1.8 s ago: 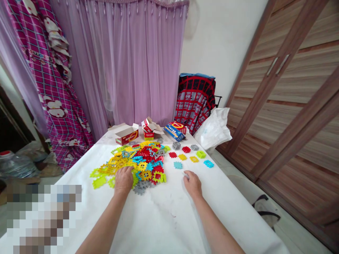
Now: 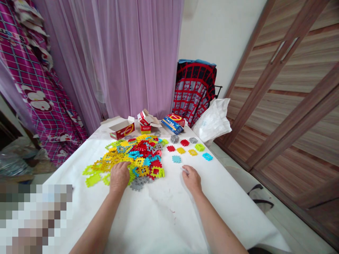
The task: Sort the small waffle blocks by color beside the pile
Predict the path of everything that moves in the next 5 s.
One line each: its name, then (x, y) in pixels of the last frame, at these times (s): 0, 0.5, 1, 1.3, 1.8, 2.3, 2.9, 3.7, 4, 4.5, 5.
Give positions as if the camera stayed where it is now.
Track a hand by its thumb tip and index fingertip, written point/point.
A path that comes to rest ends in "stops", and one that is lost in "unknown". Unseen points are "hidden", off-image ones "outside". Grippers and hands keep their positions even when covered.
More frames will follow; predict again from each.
bright blue solid waffle block: (147, 162) (147, 162) (147, 162) (147, 162) (146, 162) (183, 157) (189, 161) stops
left hand: (126, 168)/(131, 164) (125, 168)/(130, 164) (125, 167)/(129, 166) (127, 168)/(130, 167) (126, 167)/(129, 166) (125, 167)/(128, 166) (124, 166)/(126, 166) (121, 171)/(124, 169) (120, 172)/(124, 171) (119, 175)/(124, 174) (139, 180)/(138, 175)
right hand: (185, 172)/(182, 168) (185, 172)/(182, 167) (186, 172)/(182, 168) (171, 167)/(168, 163) (147, 168)/(144, 160) (184, 161)/(186, 153) (192, 165)/(191, 156) (197, 162)/(194, 161) stops

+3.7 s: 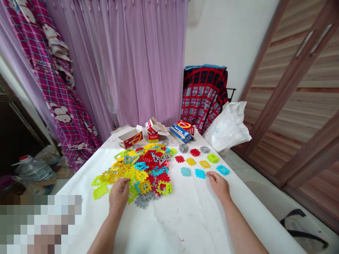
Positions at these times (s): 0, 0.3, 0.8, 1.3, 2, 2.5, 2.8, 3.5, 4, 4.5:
dark yellow lattice waffle block: (145, 187) (145, 187) (145, 187) (146, 185) (152, 179) (152, 179) (154, 178) (164, 175) (164, 176) (183, 168)
left hand: (126, 182)/(130, 181) (125, 184)/(130, 182) (125, 187)/(129, 186) (144, 194)/(143, 188) (136, 176)/(137, 172) (126, 176)/(129, 172) stops
right hand: (210, 175)/(206, 174) (209, 176)/(206, 175) (208, 176)/(206, 175) (208, 176)/(205, 175) (208, 176)/(205, 172) (154, 186)/(152, 175) (157, 183)/(155, 170) (163, 180)/(166, 169) (162, 181)/(165, 169) (182, 174)/(186, 161)

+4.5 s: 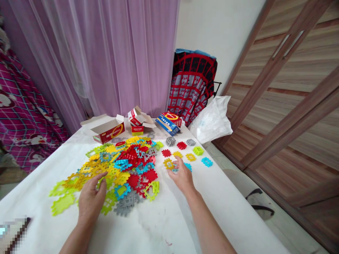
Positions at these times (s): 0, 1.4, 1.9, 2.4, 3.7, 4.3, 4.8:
dark yellow lattice waffle block: (171, 164) (192, 156) stops
right hand: (169, 170)/(174, 156) (194, 161)/(199, 152) (193, 161)/(198, 152) (193, 161)/(198, 152) (193, 161)/(197, 153) (198, 165)/(197, 159) (198, 165)/(198, 156)

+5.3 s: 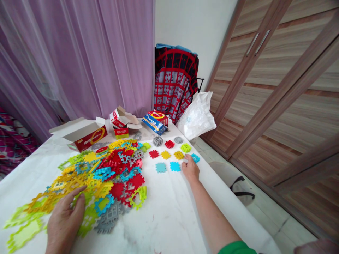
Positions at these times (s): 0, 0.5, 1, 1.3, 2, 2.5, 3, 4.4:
bright yellow window waffle block: (104, 188) (104, 188) (104, 188) (104, 188) (104, 189) (102, 185) (130, 182) (140, 181)
left hand: (83, 193)/(86, 188) (82, 194)/(85, 188) (80, 196)/(85, 189) (78, 198)/(85, 190) (103, 198)/(104, 192) (93, 191)/(95, 190) (124, 184)/(122, 186) (125, 184)/(126, 189)
right hand: (185, 163)/(184, 154) (184, 163)/(184, 155) (186, 162)/(185, 157) (184, 167)/(183, 163) (174, 175)/(172, 171) (172, 176)/(170, 172) (139, 183)/(138, 176) (142, 189)/(140, 171)

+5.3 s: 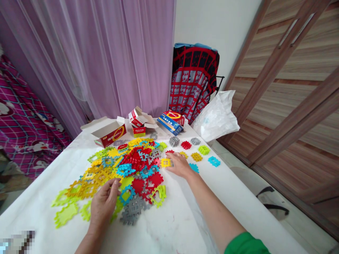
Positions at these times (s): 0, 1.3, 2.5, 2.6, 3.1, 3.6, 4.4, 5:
bright yellow window waffle block: (166, 163) (166, 164) (166, 164) (166, 164) (166, 164) (173, 165) (176, 165) (176, 165)
pale teal solid waffle block: hidden (180, 169) (210, 170) stops
left hand: (118, 182)/(119, 182) (121, 182)/(121, 182) (122, 182)/(121, 183) (122, 182)/(121, 183) (123, 182)/(122, 183) (123, 183)/(123, 183) (117, 182)/(117, 181) (99, 192)/(101, 190)
right hand: (167, 169)/(165, 156) (180, 172)/(178, 163) (193, 172)/(189, 166) (193, 172)/(189, 167) (177, 169)/(172, 163) (174, 170)/(169, 158) (168, 184)/(162, 184) (168, 183)/(163, 182)

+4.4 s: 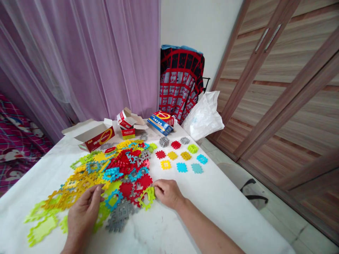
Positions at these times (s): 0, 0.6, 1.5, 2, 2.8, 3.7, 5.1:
red solid waffle block: (146, 181) (146, 181) (146, 181) (148, 177) (151, 183) (158, 181) (161, 155)
left hand: (101, 189)/(102, 188) (81, 202)/(84, 199) (82, 202)/(85, 201) (82, 203)/(84, 202) (84, 202)/(85, 201) (85, 201)/(87, 200) (87, 201)/(88, 201)
right hand: (157, 186)/(152, 187) (157, 184)/(152, 184) (157, 183)/(153, 182) (154, 175)/(152, 172) (158, 188)/(151, 180) (161, 186)/(162, 180) (161, 158)/(165, 155)

